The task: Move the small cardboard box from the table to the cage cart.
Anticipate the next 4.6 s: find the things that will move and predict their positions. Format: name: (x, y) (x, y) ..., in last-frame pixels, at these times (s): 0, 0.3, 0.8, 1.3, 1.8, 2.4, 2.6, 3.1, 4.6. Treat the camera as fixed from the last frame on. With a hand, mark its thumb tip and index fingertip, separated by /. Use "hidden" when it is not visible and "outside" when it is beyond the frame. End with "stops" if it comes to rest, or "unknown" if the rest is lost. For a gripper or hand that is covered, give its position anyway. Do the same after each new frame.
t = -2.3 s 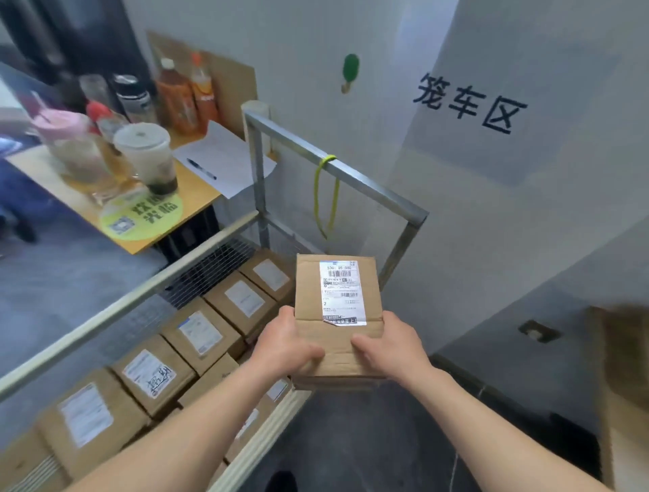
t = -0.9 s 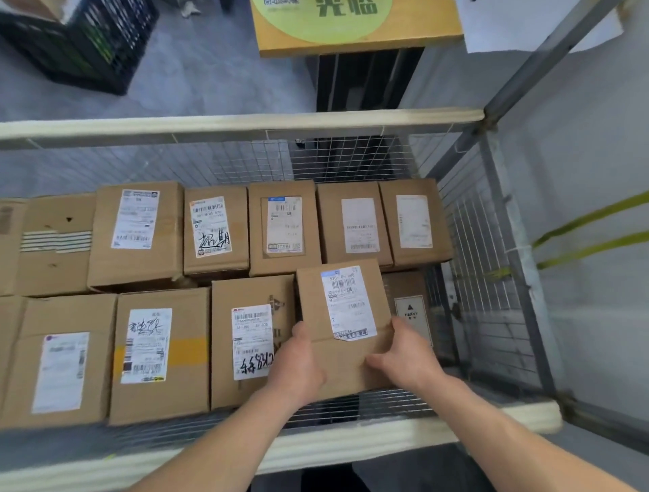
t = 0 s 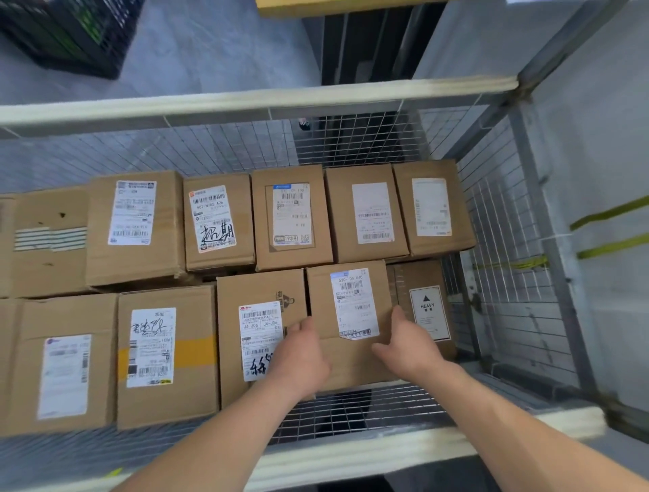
cardboard box with torn blue-marked label: (352, 323) (354, 337) stops
left hand: (327, 357)/(315, 318) (338, 343)/(327, 299) outside/(598, 390) unknown
right hand: (375, 344)/(394, 311) (388, 339)/(404, 314) outside unknown

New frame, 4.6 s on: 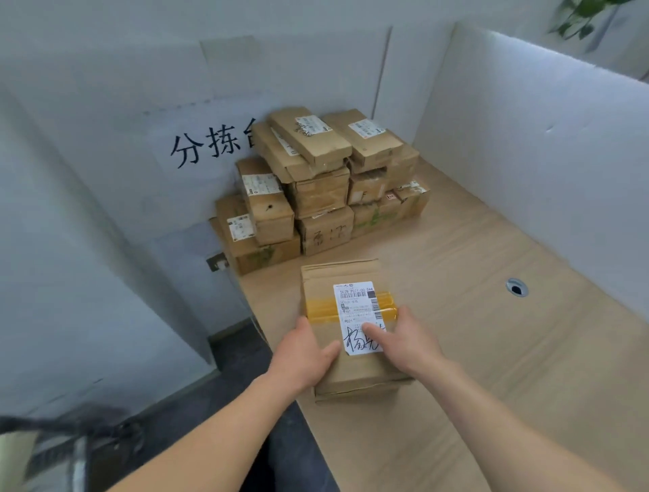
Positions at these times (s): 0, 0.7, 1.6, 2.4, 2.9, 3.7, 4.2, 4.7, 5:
cardboard box with yellow tape and signed label: (350, 323) (195, 406) outside outside outside outside outside outside outside
left hand: (341, 339)/(316, 325) (186, 434)/(148, 431) outside outside outside outside outside outside outside
right hand: (363, 323)/(389, 319) (222, 418)/(245, 382) outside outside outside outside outside outside outside

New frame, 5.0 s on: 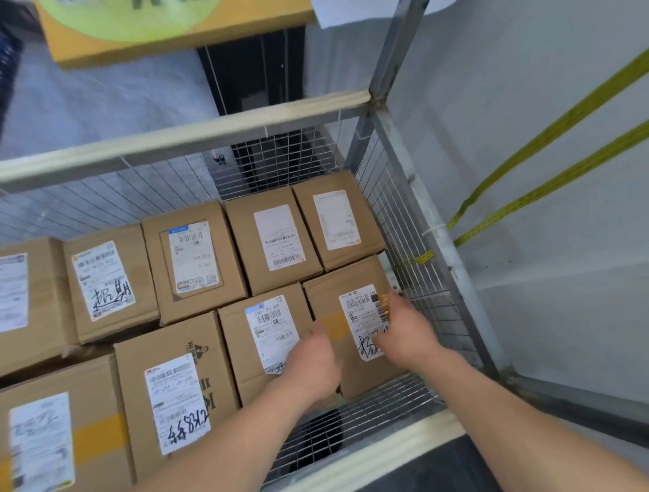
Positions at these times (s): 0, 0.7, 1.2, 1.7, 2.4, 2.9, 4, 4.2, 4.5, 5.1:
left hand: (338, 357)/(325, 330) (440, 444)/(430, 310) unknown
right hand: (375, 337)/(385, 293) (498, 468)/(534, 380) unknown

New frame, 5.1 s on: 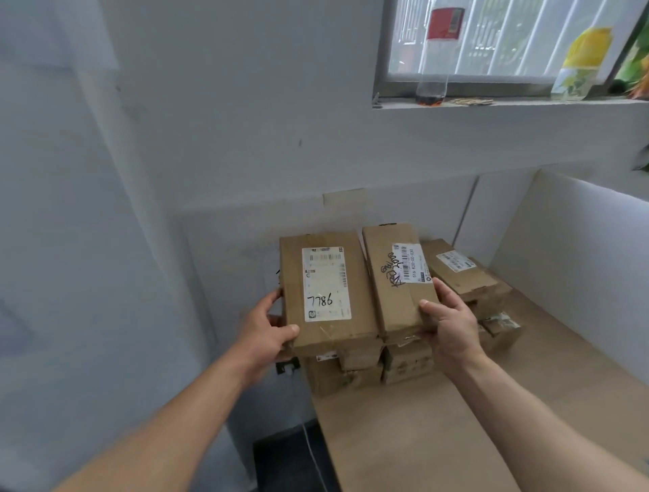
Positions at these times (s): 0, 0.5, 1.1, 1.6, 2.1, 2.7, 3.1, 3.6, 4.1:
flat cardboard box marked 7786: (327, 290) (223, 340) outside hidden hidden hidden hidden hidden hidden
narrow flat cardboard box with black scribble: (401, 278) (312, 308) (36, 452) outside hidden hidden hidden hidden hidden
left hand: (298, 329)/(287, 288) (179, 406)/(166, 352) outside unknown
right hand: (419, 304)/(429, 277) (337, 341)/(340, 301) outside/(90, 428) outside unknown

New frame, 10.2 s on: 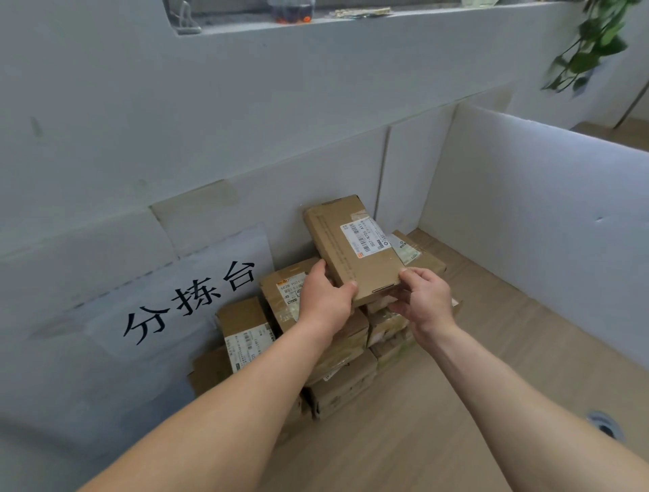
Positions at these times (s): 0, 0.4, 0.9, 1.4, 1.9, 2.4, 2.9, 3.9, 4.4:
flat cardboard box with orange-marked label: (355, 248) (338, 259) (339, 264) (315, 270) (202, 363) outside hidden hidden hidden
flat cardboard box with large blue-cornered label: (380, 300) (379, 264) (375, 259) (371, 257) (298, 414) hidden hidden hidden hidden
left hand: (354, 278)/(344, 260) (327, 294)/(311, 264) (327, 298)/(315, 269) (296, 313)/(286, 275) (154, 462)/(144, 392) outside unknown
right hand: (399, 272)/(398, 275) (403, 270)/(413, 273) (394, 271)/(400, 275) (398, 287)/(415, 254) (389, 387)/(399, 321) outside outside unknown

